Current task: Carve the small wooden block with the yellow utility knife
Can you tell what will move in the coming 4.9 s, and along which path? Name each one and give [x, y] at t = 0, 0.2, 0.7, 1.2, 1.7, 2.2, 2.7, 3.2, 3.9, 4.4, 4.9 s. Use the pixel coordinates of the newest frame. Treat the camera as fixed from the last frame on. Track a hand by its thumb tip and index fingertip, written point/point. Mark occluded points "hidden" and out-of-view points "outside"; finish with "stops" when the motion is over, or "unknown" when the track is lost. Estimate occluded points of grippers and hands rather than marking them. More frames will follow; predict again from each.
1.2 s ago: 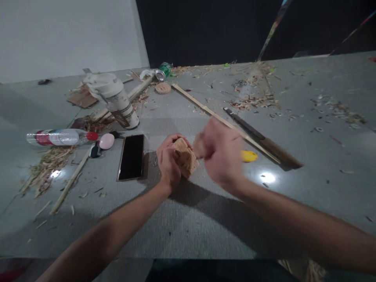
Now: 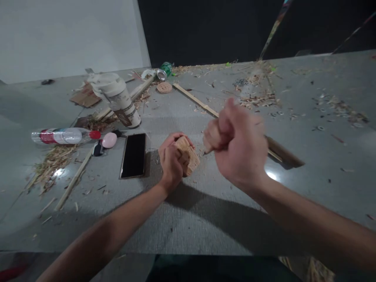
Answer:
small carved wooden block: [187, 156] [187, 160] [189, 157] [185, 157] [185, 155] [175, 150] [177, 148] [178, 150] [192, 150] [209, 158] [211, 181]
yellow utility knife: [243, 153] [243, 153] [243, 153] [243, 153] [243, 153] [224, 147] [223, 149] [214, 184] [233, 156] [242, 150] [241, 149]
thin wooden-handled carving tool: [207, 152] [208, 152] [210, 151] [209, 158] [209, 164] [224, 149] [233, 140] stops
left hand: [178, 143]/[188, 143] [181, 145]/[190, 145] [183, 146]/[193, 146] [179, 144]/[188, 143] [176, 142]/[186, 140] [164, 138]/[172, 133] [169, 134]/[176, 133] [169, 137]/[176, 135] [168, 135]/[183, 132] [201, 150]/[207, 142] [221, 180]/[224, 179]
right hand: [215, 112]/[223, 149] [205, 120]/[215, 157] [219, 114]/[222, 155] [210, 131]/[221, 166] [209, 126]/[218, 155] [223, 137]/[218, 130] [222, 155]/[216, 149] [209, 190]/[197, 176] [212, 166]/[228, 163] [225, 147]/[235, 153] [225, 153]/[228, 159]

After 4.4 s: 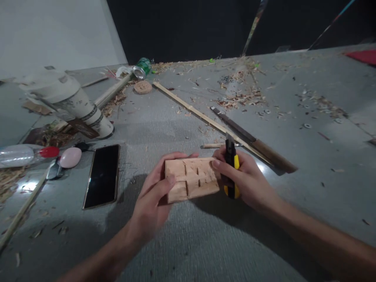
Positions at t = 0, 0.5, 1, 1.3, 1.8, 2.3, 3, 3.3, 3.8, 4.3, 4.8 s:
small carved wooden block: [192, 179] [195, 208] [183, 188] [182, 186] [183, 187] [184, 188] [191, 195] [183, 188] stops
yellow utility knife: [231, 167] [228, 168] [211, 175] [207, 179] [207, 178] [207, 178] [228, 160] [207, 179] [205, 178] [205, 175] [204, 180]
left hand: [177, 173]/[186, 159] [207, 208]/[212, 200] [194, 189]/[194, 169] [201, 187]/[196, 171] [198, 182]/[195, 173] [200, 184]/[194, 181] [207, 187]/[201, 188] [202, 187]/[193, 173] [199, 182]/[191, 179] [196, 179]/[187, 175] [199, 186]/[188, 172]
right hand: [210, 161]/[222, 165] [210, 170]/[214, 175] [208, 180]/[207, 176] [207, 182]/[203, 180] [207, 181]/[205, 177] [206, 180]/[207, 179] [219, 162]/[222, 157] [210, 184]/[205, 182] [207, 182]/[203, 180] [208, 174]/[205, 173] [208, 183]/[202, 182]

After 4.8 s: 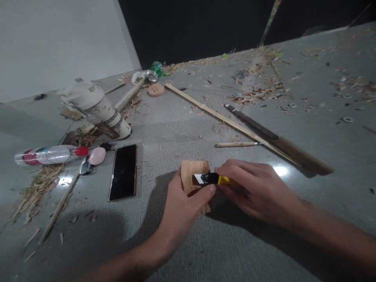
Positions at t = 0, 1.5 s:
small carved wooden block: [196, 186] [208, 193]
yellow utility knife: [220, 179] [240, 169]
left hand: [214, 185]/[202, 170] [214, 179]/[211, 173]
right hand: [224, 183]/[217, 182] [218, 171]/[219, 163]

